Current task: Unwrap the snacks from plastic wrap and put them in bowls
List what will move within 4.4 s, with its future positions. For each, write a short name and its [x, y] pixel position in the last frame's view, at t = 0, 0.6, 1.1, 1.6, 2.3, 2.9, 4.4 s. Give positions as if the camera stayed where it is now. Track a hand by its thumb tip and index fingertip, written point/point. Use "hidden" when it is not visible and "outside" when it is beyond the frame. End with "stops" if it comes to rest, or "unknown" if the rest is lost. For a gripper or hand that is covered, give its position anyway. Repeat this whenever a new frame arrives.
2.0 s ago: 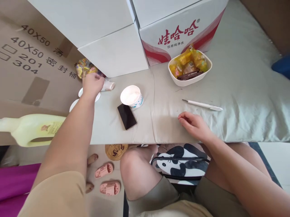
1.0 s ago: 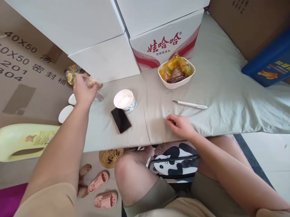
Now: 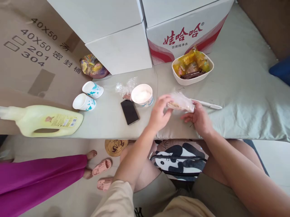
orange snack packet with barcode: [180, 105] [172, 104] [168, 108] [166, 106] [165, 103] [175, 111] [180, 117]
clear plastic wrap sheet: [180, 102] [173, 102] [171, 107] [168, 106] [167, 104] [175, 110] [174, 116]
white utility knife: [206, 104] [206, 104] [200, 97] [186, 105] [205, 104] stops
left hand: [169, 107]/[171, 100] [176, 108]/[169, 97] [169, 107]/[165, 101] [173, 112]/[165, 98] [172, 109]/[162, 93] [174, 113]/[172, 108] [159, 120]/[160, 122]
right hand: [192, 105]/[184, 104] [188, 109]/[187, 106] [205, 104]/[203, 104] [193, 109]/[191, 113] [206, 106]/[204, 105] [185, 116]/[182, 108] [198, 129]/[195, 131]

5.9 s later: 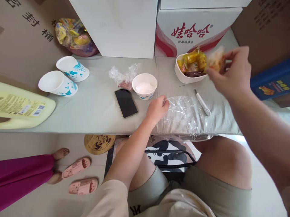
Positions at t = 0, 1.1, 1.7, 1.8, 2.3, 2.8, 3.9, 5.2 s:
orange snack packet with barcode: [216, 61] [190, 62] stops
clear plastic wrap sheet: [185, 116] [188, 114] [183, 117] [184, 119] [188, 121] [183, 127] [182, 126] [189, 112]
left hand: [167, 101]/[168, 105] [170, 102]/[169, 106] [169, 102]/[169, 105] [170, 102]/[170, 105] [170, 96]/[169, 98] [171, 100]/[170, 97] [168, 102]/[172, 99] [184, 112]/[180, 106]
right hand: [206, 75]/[220, 59] [198, 75]/[196, 70] [201, 137]/[195, 122] [205, 141]/[200, 135] [220, 144]/[218, 145] [217, 148]/[210, 145] [190, 114]/[186, 102] [207, 122]/[205, 124]

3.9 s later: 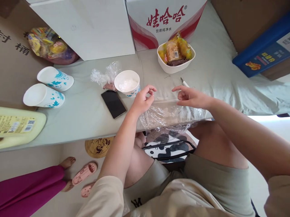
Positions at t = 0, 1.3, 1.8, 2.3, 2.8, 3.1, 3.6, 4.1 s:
clear plastic wrap sheet: [170, 118] [175, 103] [181, 103] [180, 102] [177, 105] [176, 107] [177, 111] [170, 95]
left hand: [152, 96]/[156, 93] [169, 104]/[165, 98] [160, 103]/[157, 103] [158, 97]/[154, 99] [155, 99]/[153, 102] [153, 102]/[151, 101] [157, 103]/[162, 94] [150, 93]/[148, 88]
right hand: [175, 105]/[171, 93] [193, 110]/[193, 112] [212, 105]/[222, 90] [208, 99]/[213, 91] [203, 106]/[202, 100] [199, 106]/[206, 96] [187, 113]/[184, 96] [175, 101]/[178, 101]

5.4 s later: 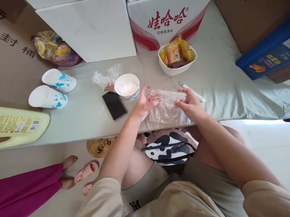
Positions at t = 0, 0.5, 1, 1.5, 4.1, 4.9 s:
clear plastic wrap sheet: [167, 105] [170, 100] [169, 101] [169, 95] hidden hidden
brown snack packet: [110, 88] [110, 88] [110, 88] [110, 88] [143, 77] [171, 102]
clear plastic wrap sheet: [107, 78] [107, 78] [107, 78] [107, 78] [137, 71] [170, 95]
left hand: [160, 103]/[155, 91] [160, 99]/[158, 97] [157, 103]/[155, 96] [170, 101]/[167, 97] [135, 78]/[135, 75] [159, 97]/[156, 95]
right hand: [174, 103]/[178, 91] [175, 98]/[178, 99] [179, 99]/[188, 90] [171, 100]/[173, 102] [167, 96]/[166, 98] [175, 101]/[173, 98]

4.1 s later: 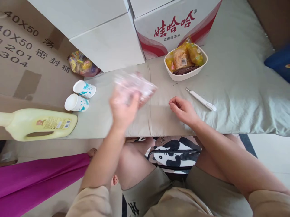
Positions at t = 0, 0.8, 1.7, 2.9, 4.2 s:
brown snack packet: [141, 92] [174, 110] [174, 110] [165, 103] [162, 97]
clear plastic wrap sheet: [134, 88] [173, 105] [173, 108] [166, 101] [165, 99]
white utility knife: [201, 100] [201, 100] [201, 100] [201, 100] [174, 107]
left hand: [135, 92]/[136, 88] [163, 104]/[161, 102] [169, 108]/[164, 97] [165, 105]/[163, 105] [162, 105]/[157, 95]
right hand: [171, 105]/[170, 107] [179, 109]/[177, 106] [180, 110]/[177, 110] [178, 111]/[167, 106] [173, 112]/[174, 112]

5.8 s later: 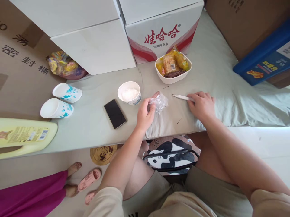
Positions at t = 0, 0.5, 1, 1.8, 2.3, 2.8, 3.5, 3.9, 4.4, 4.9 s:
brown snack packet: [157, 101] [161, 106] [174, 109] [173, 108] [177, 112] [183, 100] [189, 46] [175, 58] [171, 58] [170, 60]
clear plastic wrap sheet: [159, 103] [161, 105] [179, 107] [170, 110] [174, 114] [166, 103] [167, 103] [166, 104] [168, 103] [171, 103]
left hand: [155, 103]/[153, 101] [156, 105]/[153, 101] [149, 107]/[147, 99] [161, 113]/[163, 104] [170, 122]/[177, 105] [151, 114]/[157, 97] [151, 110]/[154, 107] [151, 110]/[154, 109] [151, 110]/[155, 109] [154, 113]/[153, 112]
right hand: [189, 100]/[187, 97] [170, 111]/[167, 102] unknown

